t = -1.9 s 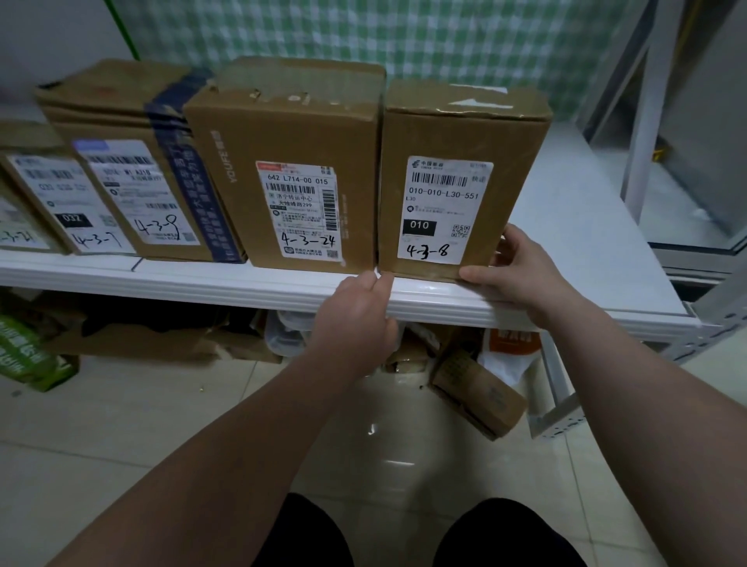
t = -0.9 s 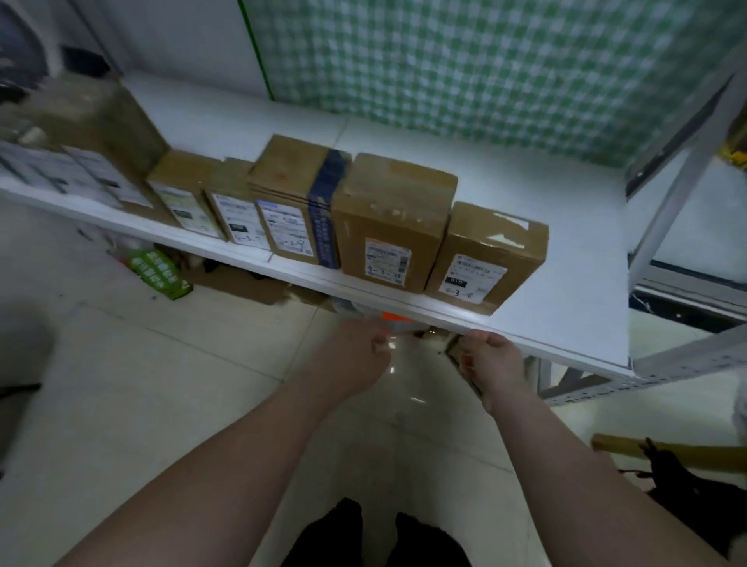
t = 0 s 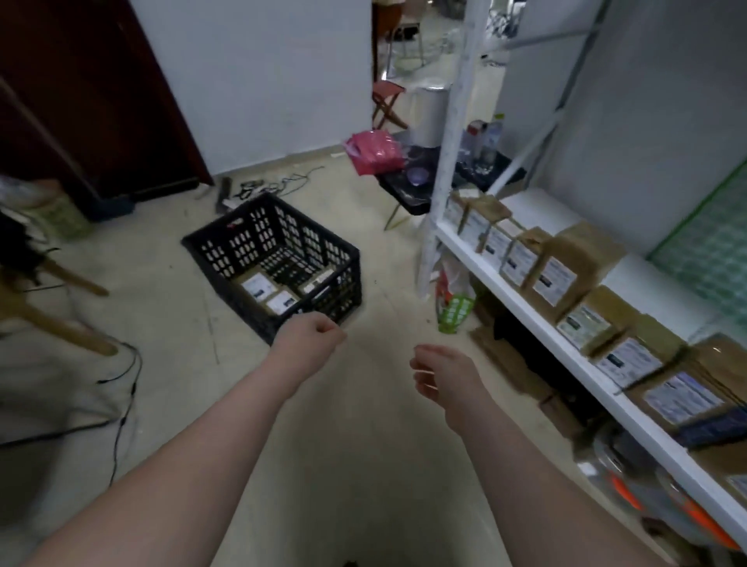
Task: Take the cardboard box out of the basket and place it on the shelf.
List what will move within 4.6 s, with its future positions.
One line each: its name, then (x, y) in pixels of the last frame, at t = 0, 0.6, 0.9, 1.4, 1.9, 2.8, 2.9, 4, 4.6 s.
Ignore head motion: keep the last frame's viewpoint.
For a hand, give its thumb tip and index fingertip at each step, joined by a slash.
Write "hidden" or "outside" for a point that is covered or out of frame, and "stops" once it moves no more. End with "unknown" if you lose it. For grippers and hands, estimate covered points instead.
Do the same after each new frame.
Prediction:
cardboard box marked 4-3-11: (281, 303) (281, 303) (281, 303) (281, 303) (280, 300) (278, 236) (274, 208) (252, 35) (282, 52)
left hand: (342, 330)/(341, 341) (227, 279)/(230, 279) (237, 257)/(238, 258) (232, 274)/(236, 271) (238, 275)/(238, 282) (256, 215)/(251, 222) (250, 180)/(250, 196) (221, 42)/(244, 68) (220, 47)/(266, 71)
right hand: (414, 356)/(414, 352) (301, 286)/(300, 285) (301, 260)/(305, 261) (284, 280)/(293, 278) (267, 302)/(290, 286) (267, 230)/(306, 210) (266, 212)/(301, 183) (243, 22)/(288, 53) (266, 58)/(322, 66)

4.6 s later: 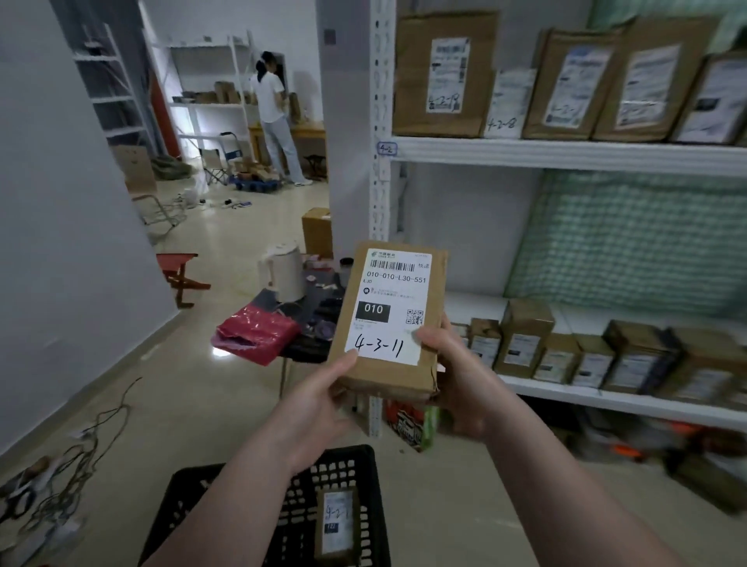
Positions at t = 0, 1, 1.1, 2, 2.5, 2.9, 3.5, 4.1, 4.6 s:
cardboard box marked 4-3-11: (390, 318) outside outside outside outside outside outside outside outside
left hand: (360, 360)/(372, 347) outside outside outside outside outside outside outside outside
right hand: (407, 337)/(411, 306) outside outside outside outside outside outside outside outside

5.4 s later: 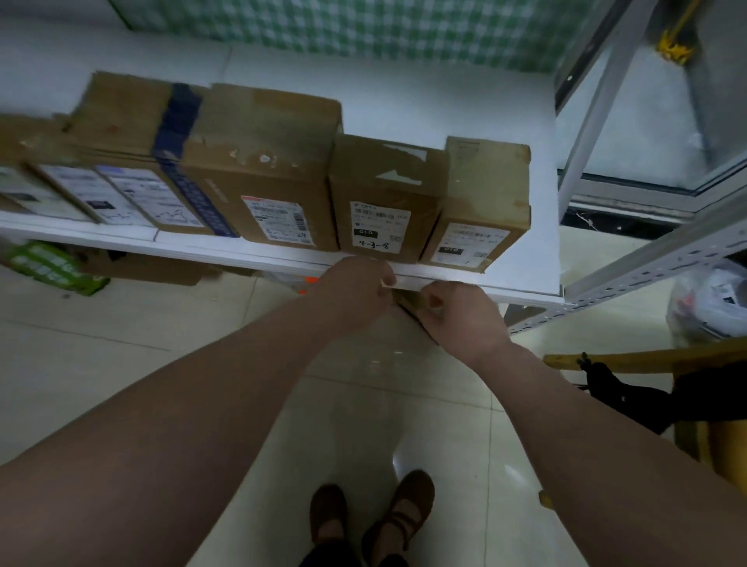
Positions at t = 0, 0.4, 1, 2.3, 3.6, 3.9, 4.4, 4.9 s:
left hand: (388, 285)/(393, 276) (197, 304)/(190, 330) unknown
right hand: (420, 302)/(419, 306) (324, 308)/(320, 329) outside outside outside outside unknown

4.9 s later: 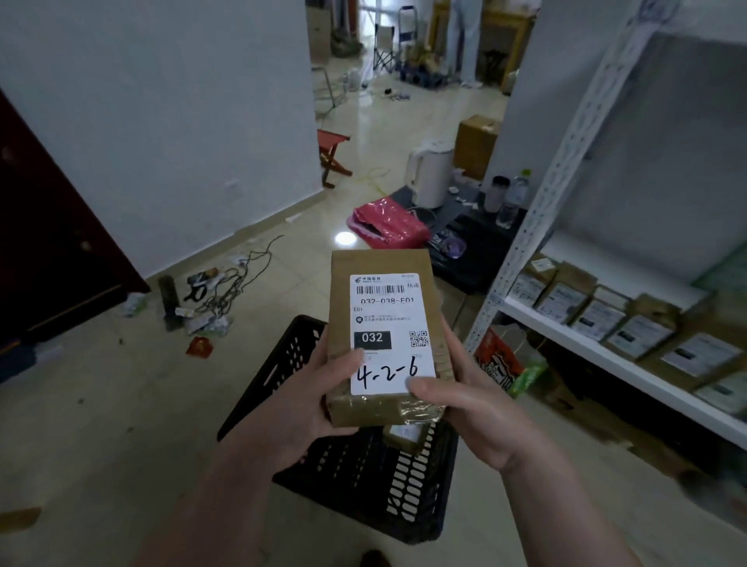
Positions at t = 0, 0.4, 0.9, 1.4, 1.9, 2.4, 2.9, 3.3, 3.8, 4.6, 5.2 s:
cardboard box marked 4-2-6: (384, 337) (516, 445) outside outside outside hidden hidden hidden hidden hidden hidden
left hand: (366, 359)/(371, 328) (476, 529)/(482, 419) outside outside outside unknown
right hand: (401, 390)/(418, 303) (572, 559)/(546, 397) outside unknown

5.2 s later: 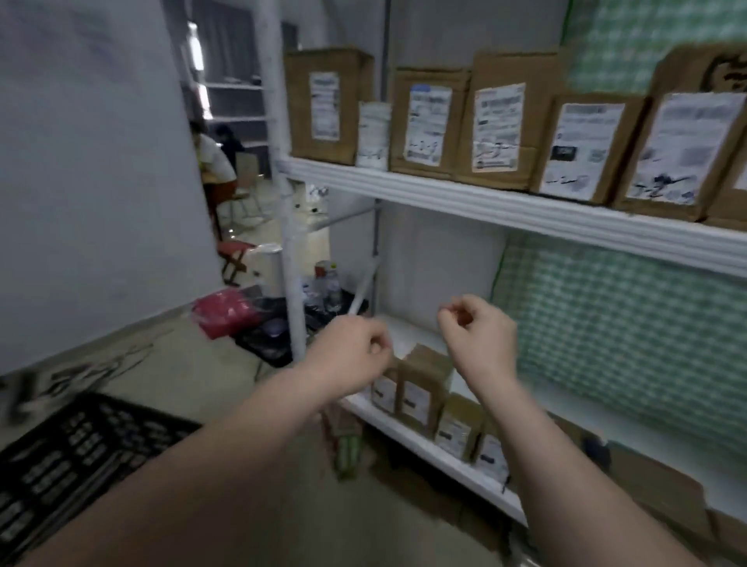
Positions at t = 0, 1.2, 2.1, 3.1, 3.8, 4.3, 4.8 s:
cardboard box marked 4-2-1: hidden (133, 450) (177, 474) outside outside outside (64, 279)
left hand: (386, 347)/(389, 358) (27, 467)/(34, 468) (77, 500)/(83, 501) outside/(26, 357) outside outside (47, 361)/(171, 267)
right hand: (444, 310)/(438, 312) (147, 457)/(149, 456) (152, 499)/(206, 471) (6, 356)/(57, 335) outside outside (111, 392)/(225, 325)

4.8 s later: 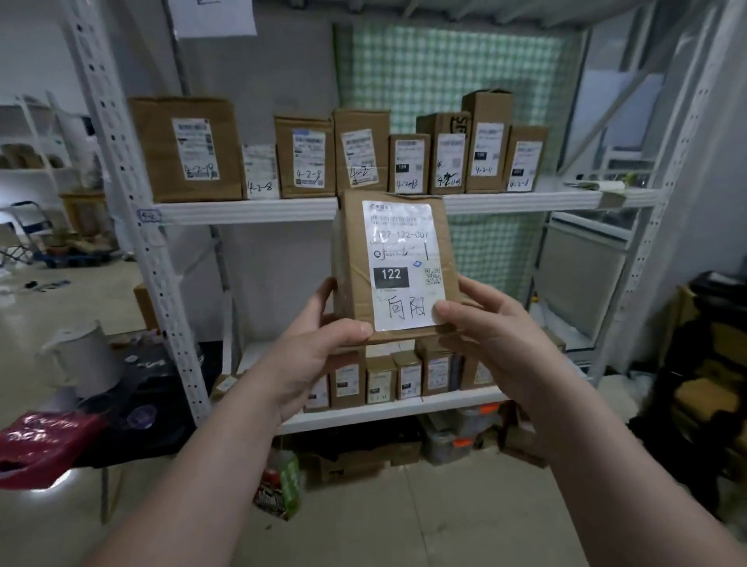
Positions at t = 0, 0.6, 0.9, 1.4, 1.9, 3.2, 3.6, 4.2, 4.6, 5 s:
cardboard box marked 4-2-1: (397, 267) (495, 191) (553, 180) (614, 156) (573, 163) (555, 165) (551, 165) (556, 164) (557, 163) (562, 159)
left hand: (372, 333)/(345, 274) (495, 233)/(458, 183) (551, 216)/(514, 176) (539, 207)/(536, 187) (524, 208)/(526, 201) (525, 208)/(527, 201) (526, 208)/(526, 202) (528, 209)/(529, 196) (531, 211)/(529, 197) (528, 187)/(526, 162)
right hand: (428, 316)/(432, 274) (475, 212)/(524, 189) (540, 198)/(581, 170) (590, 169)/(644, 148) (549, 174)/(590, 150) (551, 169)/(569, 160) (548, 173)/(566, 160) (556, 180)/(561, 171) (566, 179)/(567, 168) (547, 180)/(538, 163)

